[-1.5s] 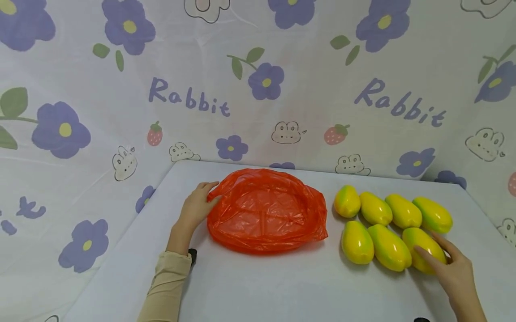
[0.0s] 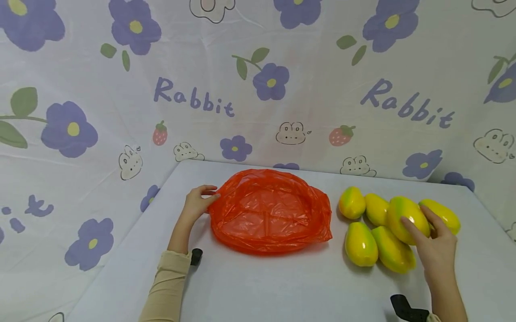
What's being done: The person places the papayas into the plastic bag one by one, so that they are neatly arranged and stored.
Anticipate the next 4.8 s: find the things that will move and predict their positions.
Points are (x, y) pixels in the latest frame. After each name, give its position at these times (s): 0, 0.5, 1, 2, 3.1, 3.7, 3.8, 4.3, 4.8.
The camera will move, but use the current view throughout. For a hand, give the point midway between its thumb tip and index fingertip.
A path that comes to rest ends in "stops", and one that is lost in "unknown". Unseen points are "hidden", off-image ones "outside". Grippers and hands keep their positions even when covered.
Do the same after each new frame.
yellow papaya: (407, 220) (385, 211) (357, 201) (307, 198) (273, 204) (258, 208) (255, 209) (243, 214) (239, 216)
right hand: (404, 205) (381, 196) (356, 188) (310, 186) (278, 192) (263, 196) (261, 197) (250, 200) (246, 202)

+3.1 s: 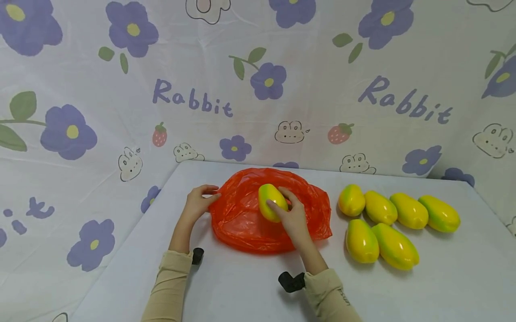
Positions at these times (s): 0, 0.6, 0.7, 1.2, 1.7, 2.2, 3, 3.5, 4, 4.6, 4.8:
yellow papaya: (272, 203) (258, 207) (255, 209) (243, 213) (238, 216) (237, 217) (231, 217) stops
right hand: (277, 191) (262, 195) (260, 196) (249, 199) (245, 201) (243, 202) (245, 203) (250, 201) (258, 201) (273, 197) (277, 195)

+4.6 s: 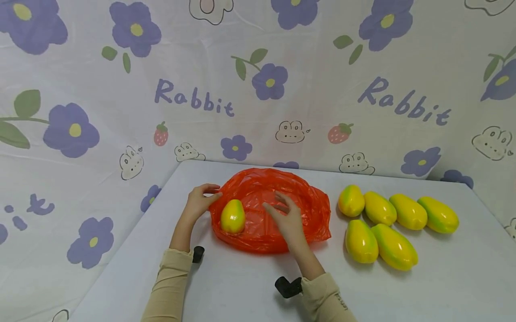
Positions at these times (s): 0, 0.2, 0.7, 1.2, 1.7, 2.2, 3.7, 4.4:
yellow papaya: (395, 248) (395, 248) (395, 248) (395, 248) (395, 248) (395, 248) (403, 244) (412, 247)
right hand: (273, 194) (278, 192) (293, 190) (308, 188) (324, 187) (346, 187) (410, 211) (409, 221)

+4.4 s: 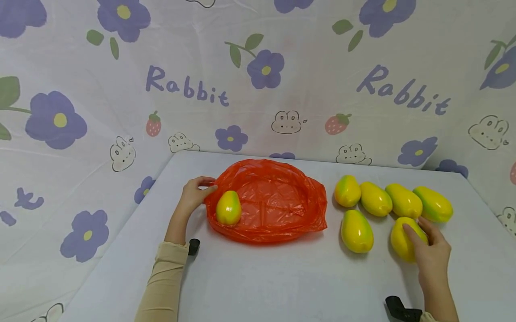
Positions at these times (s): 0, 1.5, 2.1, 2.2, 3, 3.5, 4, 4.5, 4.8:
yellow papaya: (407, 239) (398, 223) (377, 204) (371, 203) (326, 196) (303, 197) (290, 199) (277, 203) (270, 205)
right hand: (405, 213) (394, 201) (375, 185) (369, 183) (327, 179) (304, 180) (290, 182) (278, 186) (271, 187)

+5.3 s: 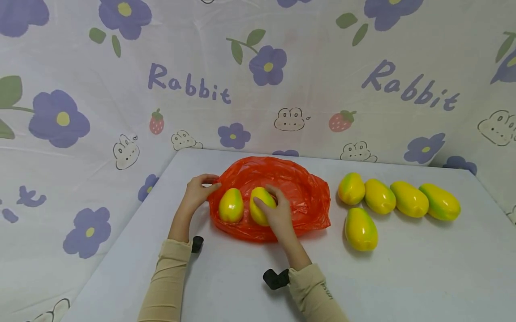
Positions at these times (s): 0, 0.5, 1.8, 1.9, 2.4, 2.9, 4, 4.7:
yellow papaya: (263, 206) (255, 209) stops
right hand: (264, 189) (257, 191) (255, 194) (255, 194) (259, 191) (268, 188) (305, 183) (339, 182)

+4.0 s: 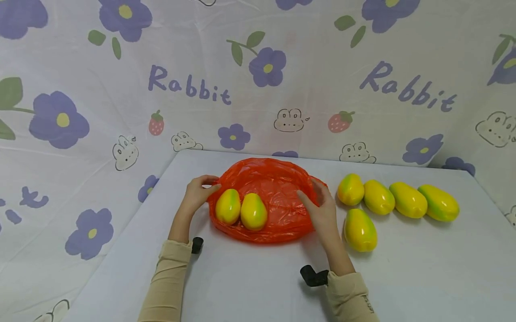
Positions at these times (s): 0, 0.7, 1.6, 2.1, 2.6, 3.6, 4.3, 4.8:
yellow papaya: (360, 231) (360, 231) (360, 231) (359, 230) (360, 230) (351, 216) (335, 205) (325, 201)
right hand: (305, 183) (339, 181) (362, 199) (357, 204) (357, 204) (350, 192) (333, 183) (324, 179)

